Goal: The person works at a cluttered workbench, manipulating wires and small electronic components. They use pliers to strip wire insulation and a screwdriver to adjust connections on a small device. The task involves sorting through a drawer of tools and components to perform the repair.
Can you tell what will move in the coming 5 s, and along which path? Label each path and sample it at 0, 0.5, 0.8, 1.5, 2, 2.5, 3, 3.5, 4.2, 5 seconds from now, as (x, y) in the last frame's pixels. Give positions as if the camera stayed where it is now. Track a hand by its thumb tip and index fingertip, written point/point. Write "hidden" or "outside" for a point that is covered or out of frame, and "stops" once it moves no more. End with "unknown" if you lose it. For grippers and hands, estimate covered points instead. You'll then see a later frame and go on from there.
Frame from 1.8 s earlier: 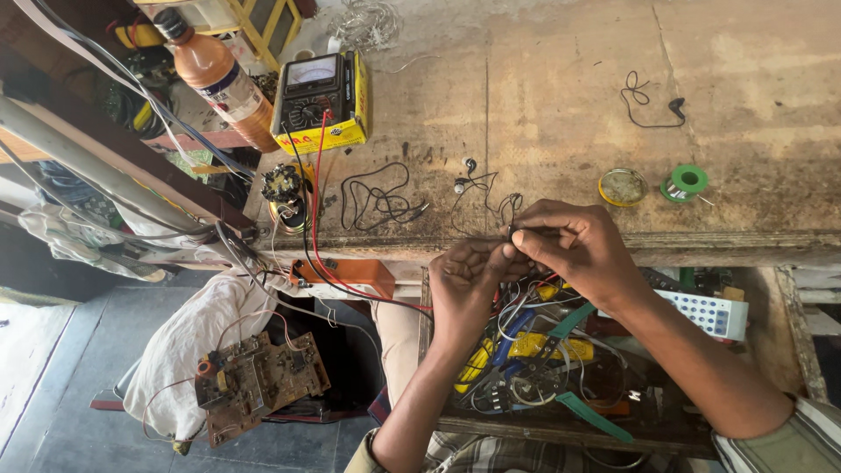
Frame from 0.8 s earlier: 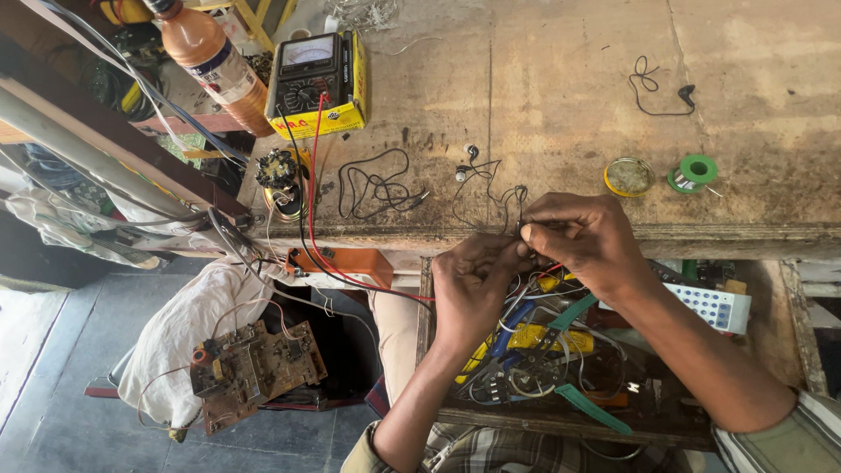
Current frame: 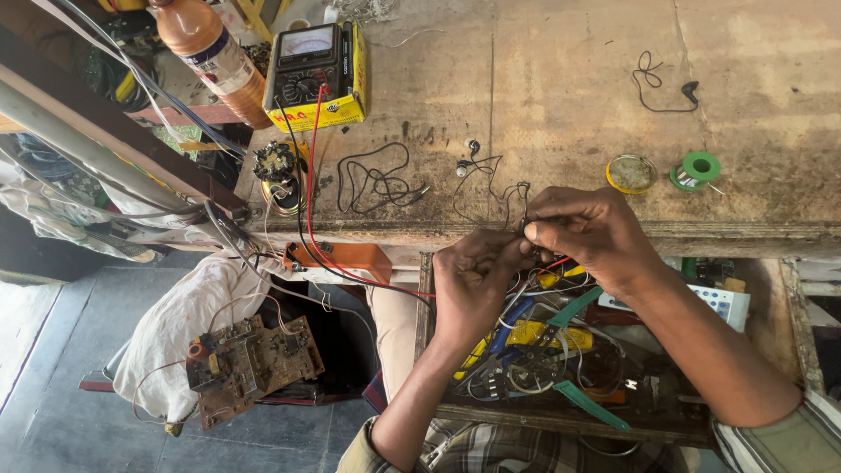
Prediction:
black wired earphones with silver earbuds: (522, 214) (521, 214) (520, 214) (522, 217) (522, 214) (536, 215) (520, 229) (515, 224) (472, 197) (435, 198)
white remote control with blue buttons: (712, 306) (712, 306) (712, 306) (712, 306) (712, 306) (712, 306) (712, 306) (712, 306) (712, 306) (591, 303)
left hand: (521, 245)/(524, 241) (519, 247)/(520, 246) (521, 247)/(516, 249) (525, 247)/(520, 251) (510, 239)/(507, 228) (519, 242)/(522, 242) (503, 242)/(500, 251) (499, 242)/(498, 237) (455, 226)/(454, 217) (429, 223)/(423, 205)
right hand: (534, 238)/(526, 227) (534, 235)/(525, 231) (533, 234)/(525, 234) (531, 234)/(526, 232) (535, 227)/(526, 227) (534, 237)/(536, 238) (669, 352)/(648, 333) (727, 386)/(706, 370) (647, 362)/(640, 338) (614, 320)/(596, 307)

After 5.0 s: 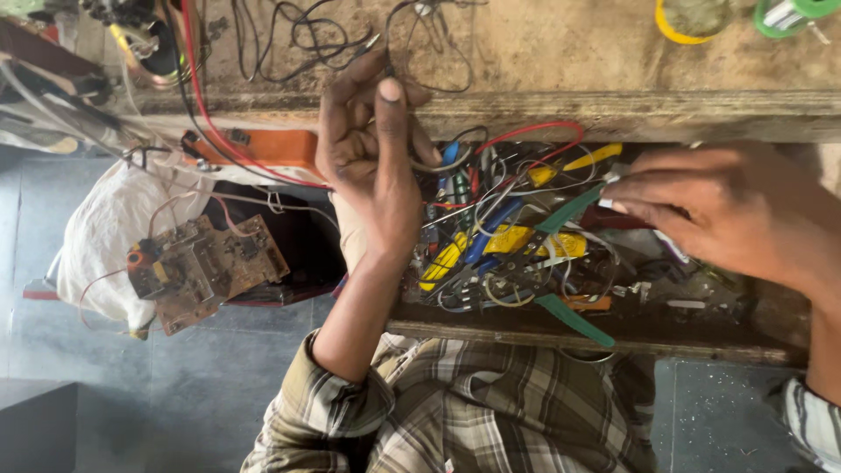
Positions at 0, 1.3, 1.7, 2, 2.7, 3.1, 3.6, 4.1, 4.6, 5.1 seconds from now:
black wired earphones with silver earbuds: (394, 46) (492, 62) (483, 68) (487, 70) (486, 54) (482, 35) (475, 35) (469, 25) (476, 28) (478, 28)
white remote control with blue buttons: (612, 188) (700, 236) outside (783, 233) (810, 238) stops
left hand: (387, 90)/(379, 60) (462, 107)/(461, 84) (458, 102)/(456, 93) (461, 98)/(453, 93) (462, 89)/(459, 76) (448, 86)/(454, 54) (445, 85)/(444, 54) (440, 81)/(436, 47) (449, 79)/(455, 48) (450, 80)/(459, 48)
right hand: (636, 205)/(615, 191) (733, 274)/(750, 227) (817, 252)/outside (761, 268)/(804, 225) (601, 268)/(565, 246) (597, 275)/(559, 252) (597, 260)/(570, 239) (599, 263)/(580, 246) (636, 269)/(626, 219) (639, 271)/(636, 222)

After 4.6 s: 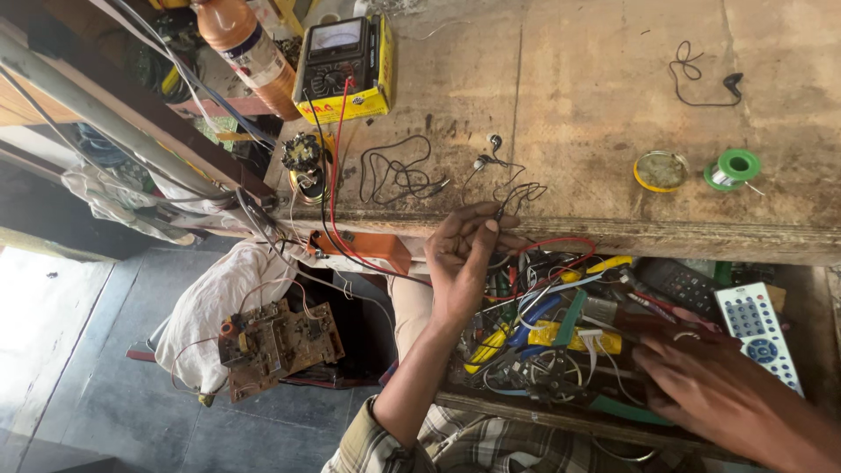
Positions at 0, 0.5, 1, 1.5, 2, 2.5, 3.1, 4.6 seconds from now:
long metal tweezers: hidden hidden (608, 406) (598, 400) (691, 273) (591, 219) (571, 238) (578, 210)
left hand: (489, 222)/(495, 205) (490, 223)/(498, 205) (494, 237)/(499, 220) (487, 228)/(497, 211) (502, 230)/(504, 208) (506, 231)/(507, 210) stops
right hand: (660, 406)/(646, 354) (660, 405)/(653, 356) (675, 419)/(652, 387) (642, 413)/(611, 388) (660, 322)/(648, 308) (547, 228)/(561, 209) (531, 237)/(540, 222) (537, 222)/(536, 214)

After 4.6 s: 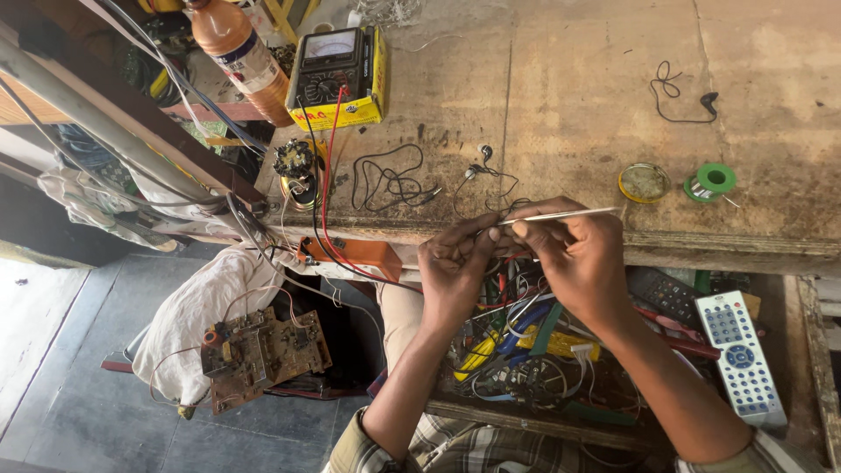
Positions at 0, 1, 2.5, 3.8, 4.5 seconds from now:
long metal tweezers: (557, 215) (528, 250) (541, 272) (552, 244) (551, 244)
right hand: (519, 226)/(517, 219) (509, 242)/(502, 227) (518, 242)/(514, 238) (515, 239)/(508, 222) (515, 240)/(508, 218)

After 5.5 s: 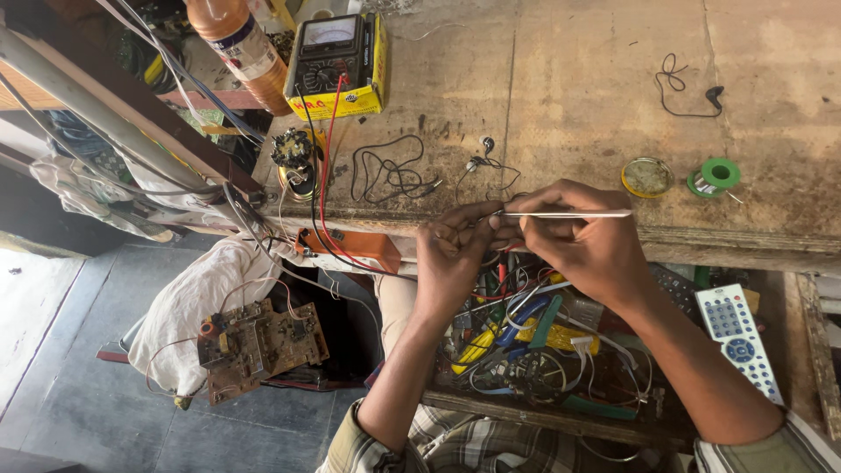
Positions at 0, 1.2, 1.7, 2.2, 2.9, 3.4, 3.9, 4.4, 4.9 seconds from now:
long metal tweezers: (566, 214) (552, 227) (554, 215) (559, 214) (589, 246) (572, 249) (571, 238) (565, 242) (574, 228)
right hand: (524, 222)/(518, 211) (521, 221)/(514, 200) (512, 206)/(519, 205) (515, 213)/(514, 209) (543, 233)/(542, 213) (533, 228)/(535, 218) (539, 225)/(532, 216) (533, 227)/(525, 215) (542, 219)/(528, 210)

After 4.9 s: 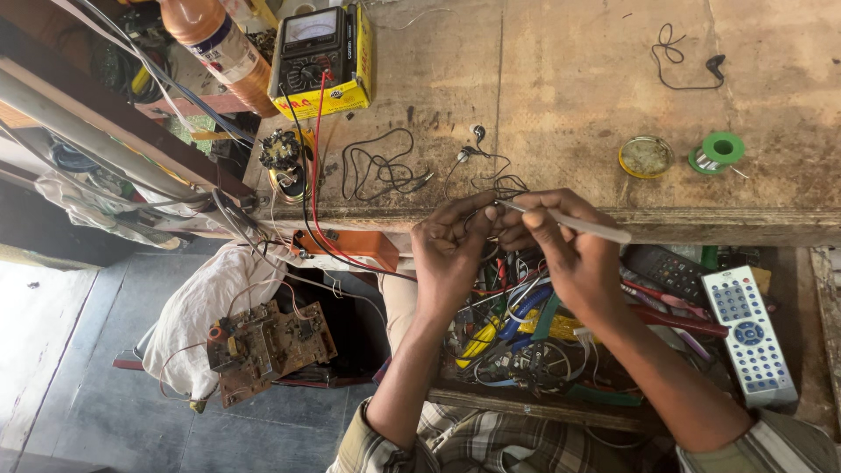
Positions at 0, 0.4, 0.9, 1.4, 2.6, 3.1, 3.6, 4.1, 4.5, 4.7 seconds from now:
long metal tweezers: (565, 221) (569, 204) (579, 207) (567, 215) (569, 226) stops
right hand: (530, 215)/(517, 205) (541, 199)/(521, 202) (554, 201)/(531, 198) (535, 213)/(525, 205) (529, 227)/(516, 207) stops

